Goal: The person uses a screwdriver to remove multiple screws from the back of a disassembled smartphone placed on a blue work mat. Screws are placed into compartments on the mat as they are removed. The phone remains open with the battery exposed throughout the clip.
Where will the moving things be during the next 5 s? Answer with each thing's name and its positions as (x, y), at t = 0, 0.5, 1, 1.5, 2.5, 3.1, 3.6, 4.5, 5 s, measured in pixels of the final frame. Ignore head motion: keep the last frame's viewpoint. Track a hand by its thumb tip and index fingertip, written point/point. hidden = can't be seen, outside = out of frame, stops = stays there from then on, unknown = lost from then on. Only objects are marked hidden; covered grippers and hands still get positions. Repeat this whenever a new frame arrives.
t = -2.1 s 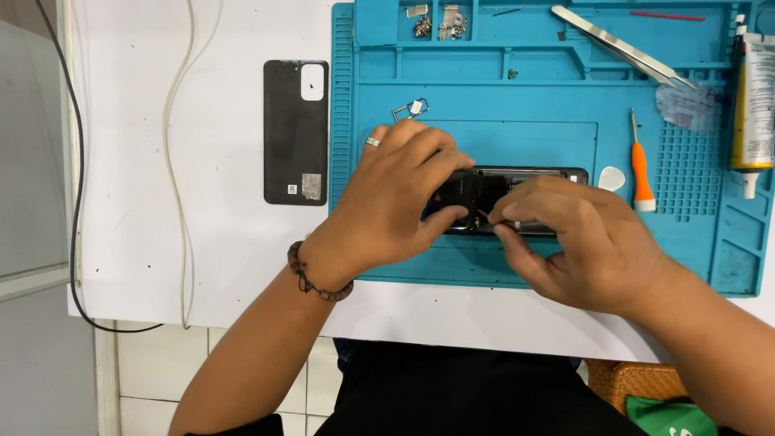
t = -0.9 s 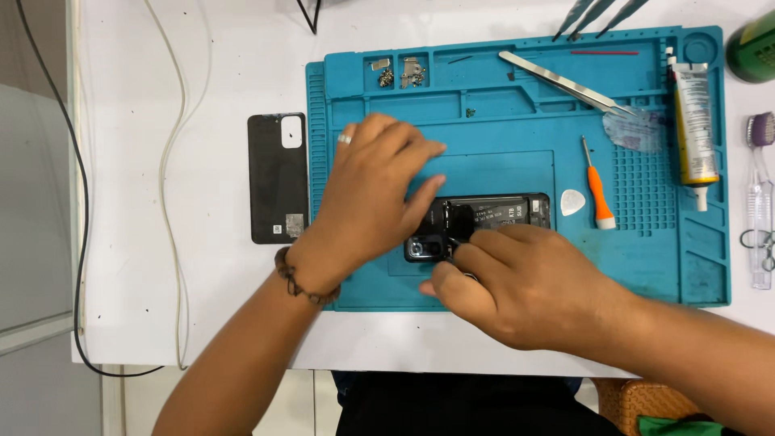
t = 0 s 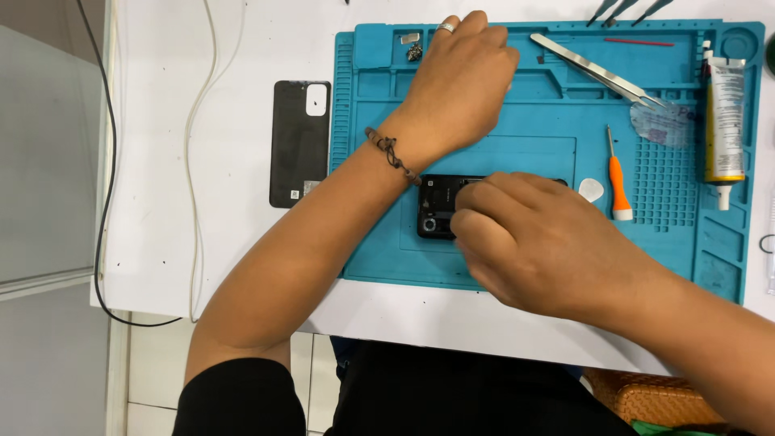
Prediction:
silver precision screwdriver: hidden hidden hidden (525, 152) (506, 174) (513, 145) (485, 152) (449, 170) hidden
left hand: (497, 75)/(495, 89) (485, 88)/(483, 94) (424, 170)/(415, 144) (421, 168)/(415, 140) (420, 160)/(406, 141) (432, 164)/(426, 157) (402, 169)/(406, 156) (416, 191)/(420, 178) (415, 189)/(419, 179)
right hand: (466, 225)/(472, 229) (472, 228)/(470, 231) (469, 228)/(464, 237) (517, 168)/(582, 139) (486, 195)/(537, 189) (501, 166)/(550, 130) (460, 166)/(466, 150) (434, 173)/(442, 155) (437, 176)/(440, 168)

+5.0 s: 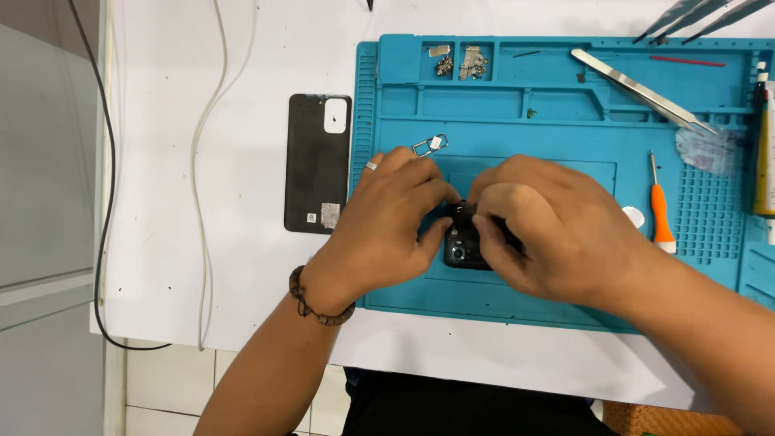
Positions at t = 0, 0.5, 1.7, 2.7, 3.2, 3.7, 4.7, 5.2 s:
silver precision screwdriver: hidden hidden hidden (654, 215) (738, 182) (739, 199) (633, 215) (524, 188)
left hand: (449, 220)/(453, 208) (454, 218)/(458, 206) (533, 107)/(534, 114) (524, 87)/(529, 115) (562, 92)/(555, 104) (551, 212)/(554, 163) (527, 215)/(549, 185) (477, 234)/(508, 181)
right hand: (481, 213)/(488, 208) (482, 212)/(492, 221) (477, 236)/(469, 240) (605, 211)/(678, 199) (704, 165)/outside (710, 202)/outside (608, 226)/(675, 206) (512, 207)/(521, 177)

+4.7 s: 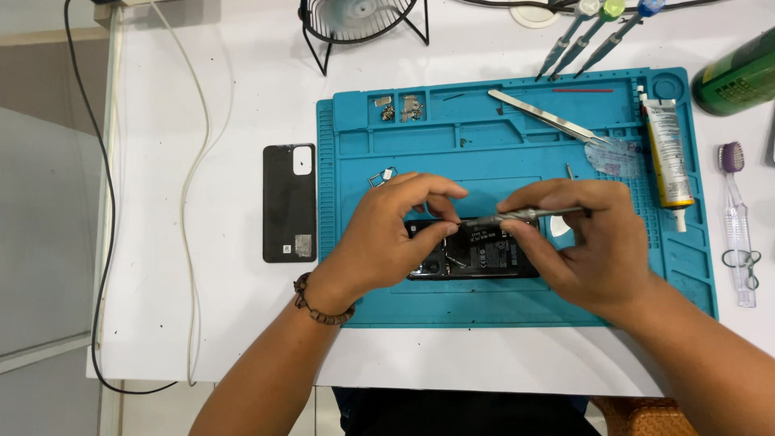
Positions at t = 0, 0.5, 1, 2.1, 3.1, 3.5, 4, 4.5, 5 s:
silver precision screwdriver: (529, 214) (448, 203) (439, 210) hidden hidden hidden (441, 214) (532, 193) (546, 196)
left hand: (454, 225)/(465, 198) (423, 248)/(439, 199) (423, 244)/(433, 209) (415, 195)/(424, 184) (470, 128)/(465, 129) (402, 195)/(407, 177) (406, 194)/(407, 166) (425, 204)/(419, 180) (452, 219)/(448, 198)
right hand: (515, 226)/(554, 203) (442, 220)/(443, 194) (436, 223)/(441, 203) (428, 238)/(425, 235) (442, 224)/(438, 227) (437, 216)/(446, 220) (431, 216)/(445, 205) (507, 205)/(556, 183) (534, 202)/(582, 185)

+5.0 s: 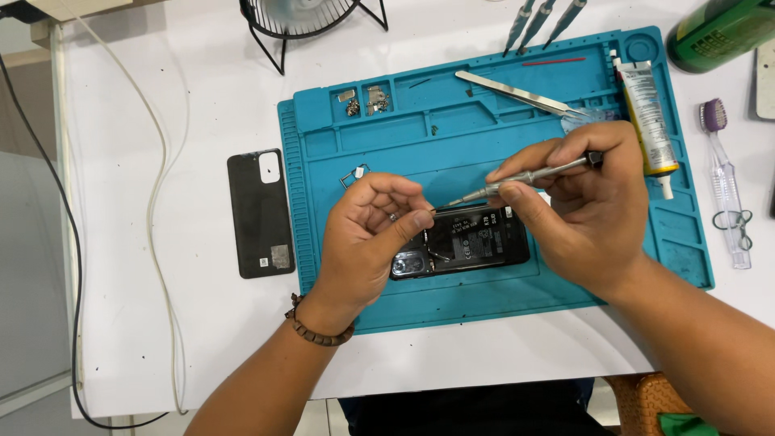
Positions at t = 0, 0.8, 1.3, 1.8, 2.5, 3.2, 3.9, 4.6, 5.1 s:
silver precision screwdriver: (521, 179) (551, 191) (565, 188) (556, 194) stops
tiny screw: (432, 211) (502, 213) hidden hidden hidden hidden hidden hidden hidden
left hand: (427, 213)/(420, 192) (498, 217)/(494, 193) (528, 241)/(532, 196) (526, 243)/(528, 197) (434, 127)/(437, 129) (419, 125)/(432, 131) (500, 210)/(501, 189) (500, 219)/(499, 194) (500, 218)/(489, 197)
right hand: (509, 187)/(557, 163) (538, 206)/(567, 176) (552, 201)/(569, 178) (538, 204)/(571, 191) (534, 190)/(572, 200) (546, 185)/(572, 188) (539, 200)/(559, 177) (534, 196)/(569, 185) (538, 199)/(559, 176)

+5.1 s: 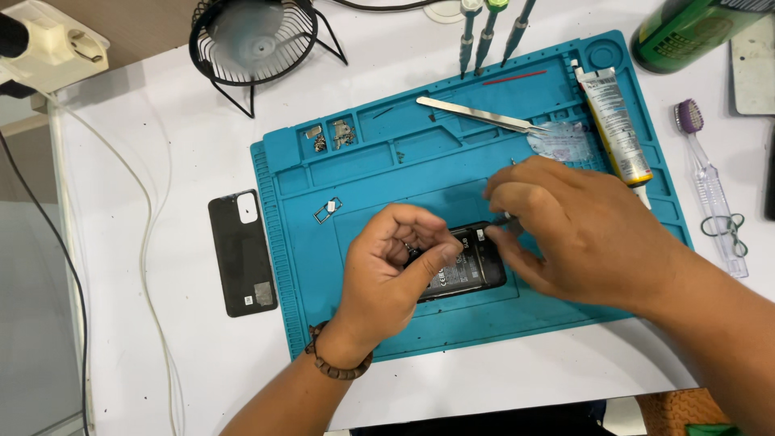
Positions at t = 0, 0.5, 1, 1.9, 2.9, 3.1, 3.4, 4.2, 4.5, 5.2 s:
silver precision screwdriver: (509, 220) (499, 220) (534, 228) (523, 240) (472, 232) (470, 234) (475, 236) (491, 242) (487, 245) (485, 248)
left hand: (454, 247)/(442, 227) (446, 247)/(434, 229) (435, 238)/(425, 226) (458, 255)/(462, 243) (475, 271)/(472, 210) (474, 271)/(473, 209) (418, 199)/(413, 171) (381, 153)/(395, 155) (383, 149)/(393, 144) (400, 149)/(409, 138)
right hand: (492, 224)/(504, 202) (490, 223)/(498, 212) (524, 244)/(581, 207) (511, 257)/(547, 234) (488, 244)/(480, 230) (481, 252)/(480, 234) (486, 259)/(468, 236) (497, 243)/(491, 234) (490, 245)/(490, 237) (492, 243)/(493, 247)

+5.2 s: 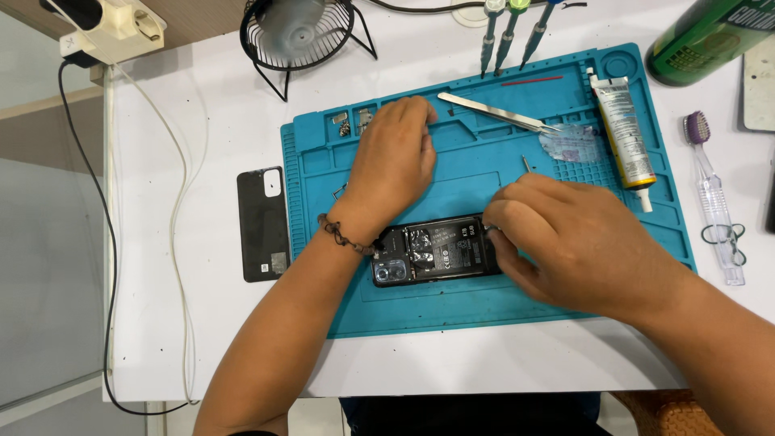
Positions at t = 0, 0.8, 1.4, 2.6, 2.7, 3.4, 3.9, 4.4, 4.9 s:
silver precision screwdriver: (492, 226) (497, 227) (543, 204) (530, 215) (527, 222) (507, 221) (502, 224) (514, 225) (514, 223)
left hand: (422, 138)/(431, 129) (449, 186)/(439, 158) (438, 203)/(434, 185) (436, 205)/(429, 187) (443, 210)/(435, 190) (493, 259)/(504, 207) (491, 258)/(501, 209) (495, 277)/(485, 237) (492, 275)/(482, 240)
right hand: (498, 223)/(498, 224) (490, 228)/(500, 218) (533, 216)/(592, 195) (527, 232)/(570, 218) (520, 241)/(558, 233) (518, 231)/(530, 212) (503, 232)/(524, 224) (489, 232)/(534, 223) (495, 239)/(521, 209)

